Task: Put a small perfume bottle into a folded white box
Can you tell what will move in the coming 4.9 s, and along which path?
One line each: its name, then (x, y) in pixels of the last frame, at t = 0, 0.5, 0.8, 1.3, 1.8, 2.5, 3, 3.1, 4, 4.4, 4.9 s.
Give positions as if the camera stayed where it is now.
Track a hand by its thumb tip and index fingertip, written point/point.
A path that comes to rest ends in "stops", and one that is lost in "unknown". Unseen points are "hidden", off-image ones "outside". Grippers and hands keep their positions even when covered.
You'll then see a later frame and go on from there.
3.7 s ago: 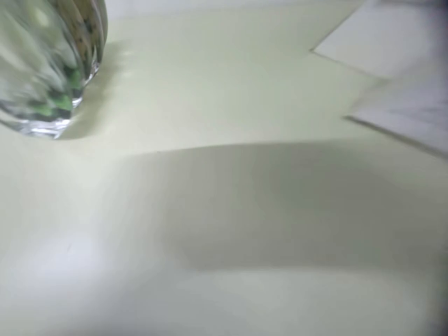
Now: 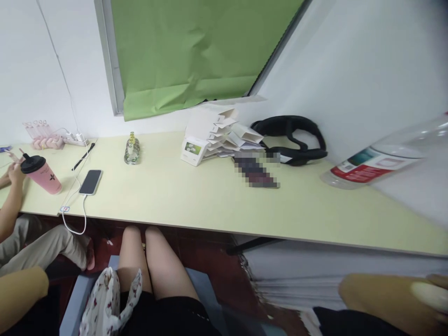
small white folding box: (201, 122) (201, 122) (201, 122) (201, 122) (197, 124) (163, 134) (158, 153) (159, 152) (157, 143) (159, 143) (162, 142)
white cardboard insert: (248, 135) (248, 135) (248, 135) (248, 135) (248, 135) (248, 135) (248, 135) (248, 135) (248, 135) (243, 126) (243, 129)

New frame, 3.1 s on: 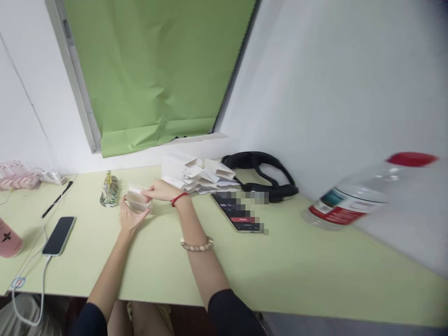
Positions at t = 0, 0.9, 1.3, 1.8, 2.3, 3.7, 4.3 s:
small white folding box: (137, 200) (135, 189) (136, 189) (138, 190) stops
white cardboard insert: (220, 170) (220, 170) (218, 167) (218, 169) (223, 149) (149, 203) (149, 207)
left hand: (147, 209)/(125, 197) (133, 199)/(127, 193) (132, 200)/(124, 191) (128, 201)/(122, 195) (130, 206)/(128, 199) (144, 215)/(140, 197) (156, 220)/(138, 202)
right hand: (146, 195)/(145, 202) (224, 174)/(219, 170) (218, 178)/(215, 173) (210, 179)/(211, 177) (236, 155)/(238, 142) (150, 201)/(152, 185) (157, 198)/(141, 189)

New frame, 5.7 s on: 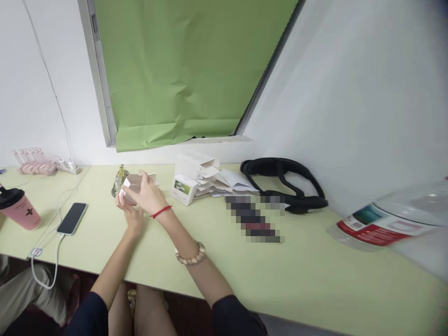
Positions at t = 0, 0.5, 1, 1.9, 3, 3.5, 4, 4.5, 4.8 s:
small white folding box: (150, 181) (150, 181) (146, 190) (151, 193) (153, 190) (145, 195) (146, 195) (147, 195) (148, 200)
white cardboard insert: (131, 188) (160, 172) (159, 171) (157, 174) (156, 176) hidden hidden hidden hidden
left hand: (140, 201)/(122, 193) (147, 206)/(127, 193) (147, 197)/(132, 184) (145, 197)/(142, 187) (153, 203)/(143, 188) (135, 193)/(127, 186) (136, 193)/(132, 186) (139, 196)/(139, 193) (142, 196)/(141, 195)
right hand: (125, 188)/(141, 172) (160, 166)/(178, 148) (164, 160)/(170, 157) (156, 169)/(163, 159) (147, 172)/(159, 165) unknown

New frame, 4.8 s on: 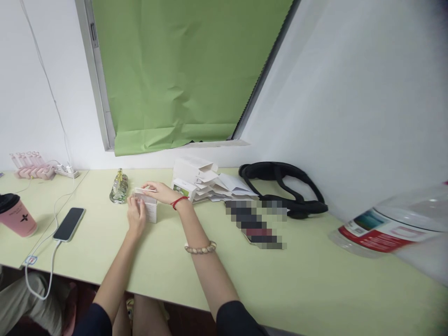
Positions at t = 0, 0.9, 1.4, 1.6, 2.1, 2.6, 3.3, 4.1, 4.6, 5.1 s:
small white folding box: (146, 205) (133, 210) (148, 205) (155, 203) (158, 200) stops
green-tinted glass perfume bottle: (118, 193) (118, 193) (118, 193) (118, 193) (118, 188) (108, 190) (105, 187) stops
yellow-tinted glass perfume bottle: hidden hidden hidden hidden hidden (120, 184) (120, 184) (121, 181) (125, 183) (128, 191)
left hand: (140, 201)/(140, 200) (123, 195)/(131, 200) (136, 198)/(130, 190) (125, 196)/(109, 192) (125, 191)/(109, 187) (115, 189)/(102, 189) (116, 185)/(105, 179) (126, 182)/(118, 176) (129, 183)/(124, 177) (132, 187)/(129, 184)
right hand: (142, 193)/(141, 191) (142, 196)/(143, 186) (151, 208)/(146, 196) (161, 204)/(156, 197) (163, 201)/(160, 192) (160, 202)/(156, 189) (163, 196)/(156, 184) (168, 192)/(166, 178) (165, 195)/(163, 181) (164, 201)/(161, 190)

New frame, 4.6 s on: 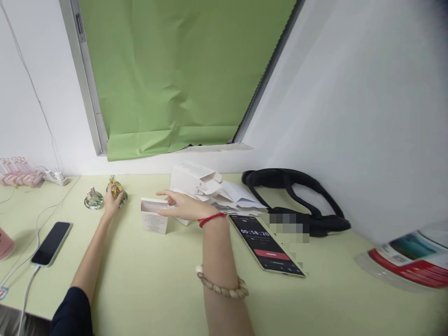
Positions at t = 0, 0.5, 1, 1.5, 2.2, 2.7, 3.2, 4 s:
yellow-tinted glass perfume bottle: (117, 193) (120, 203) (87, 211) (83, 204) (87, 204) (88, 205) stops
left hand: (121, 193)/(116, 186) (124, 198)/(121, 195) (92, 207)/(86, 205) (89, 200)/(83, 199) (96, 204)/(83, 203) (98, 207)/(79, 203) (100, 205)/(78, 201) (123, 208)/(118, 196)
right hand: (159, 213)/(157, 195) (158, 219)/(155, 204) (166, 220)/(164, 204) (172, 217)/(172, 203) (172, 218)/(172, 200) (174, 216)/(176, 200) (173, 216)/(174, 201) (167, 221)/(168, 196)

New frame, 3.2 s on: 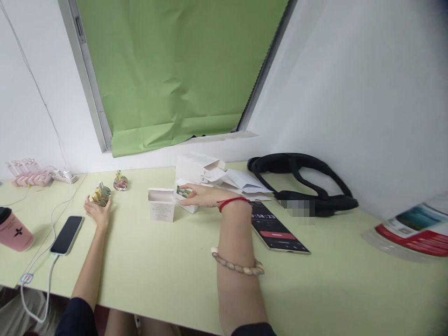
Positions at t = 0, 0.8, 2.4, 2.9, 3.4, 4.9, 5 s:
pink-tinted glass perfume bottle: (120, 182) (120, 182) (122, 182) (129, 204) (130, 208) (156, 192) (155, 192)
left hand: (109, 199)/(88, 196) (131, 201)/(125, 190) (130, 187)/(116, 180) (135, 208)/(125, 202) (145, 213)/(122, 204) (154, 211)/(143, 198) (153, 210)/(145, 199)
right hand: (180, 203)/(180, 189) (174, 208)/(174, 185) (166, 194)/(161, 173) (158, 187)/(149, 178) (134, 220)/(122, 204) (159, 195)/(156, 185) (159, 197)/(156, 187)

